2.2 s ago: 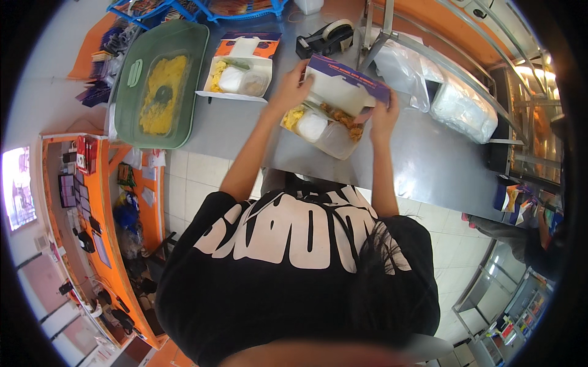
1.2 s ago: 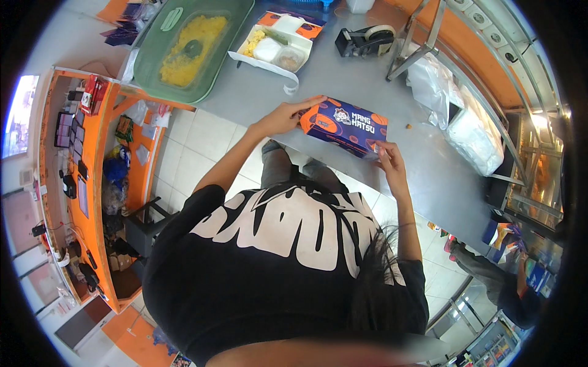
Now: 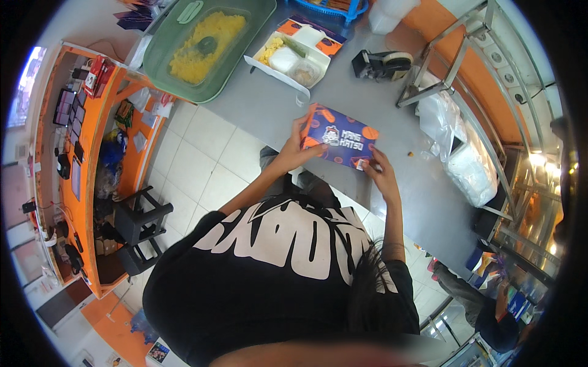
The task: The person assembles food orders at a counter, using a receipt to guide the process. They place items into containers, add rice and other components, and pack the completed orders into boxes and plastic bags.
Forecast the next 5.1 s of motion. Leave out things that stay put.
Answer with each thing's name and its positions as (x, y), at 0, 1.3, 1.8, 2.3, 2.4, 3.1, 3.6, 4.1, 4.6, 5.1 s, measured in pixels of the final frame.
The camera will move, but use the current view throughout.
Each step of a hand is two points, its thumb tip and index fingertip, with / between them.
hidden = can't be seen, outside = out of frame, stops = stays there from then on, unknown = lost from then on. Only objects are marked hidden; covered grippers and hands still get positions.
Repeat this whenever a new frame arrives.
purple and orange Mang Katsu meal box: (340, 138) (305, 60) (368, 138) (354, 145) stops
purple and orange Mang Katsu meal box: (297, 55) (297, 55) (297, 55) (301, 53) (300, 53) (374, 126) (381, 128) (371, 132) (375, 148) (373, 145)
left hand: (325, 150)/(311, 115) (271, 67)/(277, 68) (345, 131)/(344, 117) (271, 47)/(268, 47) (266, 50)/(263, 51) (359, 110)/(349, 92) (338, 99)/(359, 78) (359, 116)/(359, 90) (351, 127)/(360, 112) (372, 135)/(363, 106)
right hand: (366, 158)/(372, 142) (310, 97)/(316, 105) (433, 171)/(433, 174) (330, 68)/(336, 64) (333, 67)/(338, 63) (398, 133)/(408, 134) (410, 150)/(433, 134) (381, 147)/(418, 133) (397, 179)/(403, 162) (387, 171)/(403, 164)

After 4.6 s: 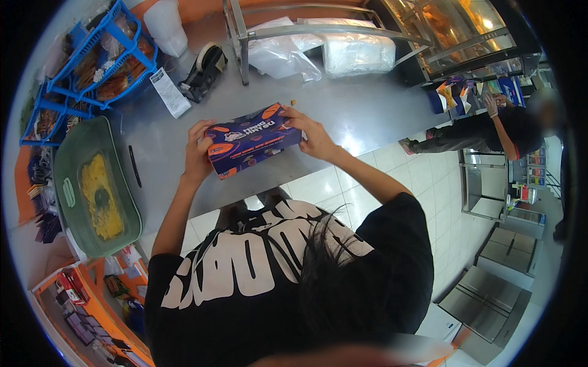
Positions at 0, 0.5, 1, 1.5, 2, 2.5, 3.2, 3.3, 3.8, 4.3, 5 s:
purple and orange Mang Katsu meal box: (253, 140) (244, 141) (247, 131) (242, 137) (164, 173) (122, 172) (239, 151) (239, 143) (247, 144) stops
left hand: (225, 145)/(214, 133) (244, 132)/(213, 126) (219, 128)/(204, 114) (225, 150)/(205, 139) (168, 187)/(160, 185) (124, 188)/(130, 177) (212, 164)/(219, 154) (224, 155)/(220, 145) (233, 161)/(208, 153) (134, 272)/(89, 169) (58, 215)/(40, 181)
right hand: (298, 135)/(283, 123) (285, 139)/(285, 124) (298, 131)/(289, 111) (285, 141)/(279, 135) (195, 72)/(196, 77) (194, 105)/(197, 112) (306, 94)/(310, 87) (374, 81)/(371, 58) (413, 155)/(354, 126) (398, 103)/(306, 91) (173, 108)/(174, 87)

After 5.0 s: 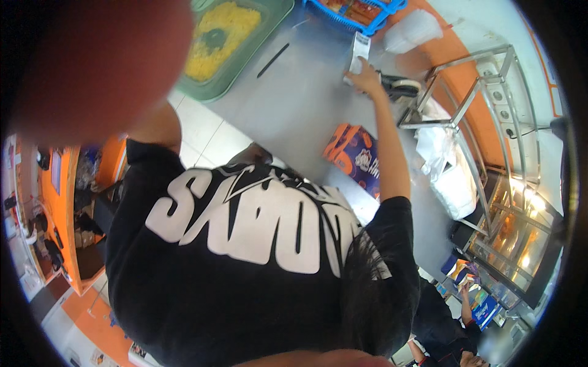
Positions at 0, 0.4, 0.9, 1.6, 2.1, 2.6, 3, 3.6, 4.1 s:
clear plastic bag: hidden hidden hidden (436, 147) (440, 173) (400, 262) (336, 168) (332, 123) (363, 129)
left hand: (276, 5)/outside outside (388, 152)/(392, 149) (447, 142)/(442, 124) (439, 122)/(441, 115) (427, 151)/(438, 133) (337, 148)/(356, 134) (306, 81)/(310, 69) (318, 77)/(323, 47)
right hand: (345, 71)/(359, 60) (369, 92)/(370, 85) (453, 134)/(453, 137) (448, 148)/(445, 145) (452, 197)/(455, 190) (413, 284)/(418, 275) (356, 190)/(359, 180) (360, 155)/(371, 143) (402, 167)/(414, 167)

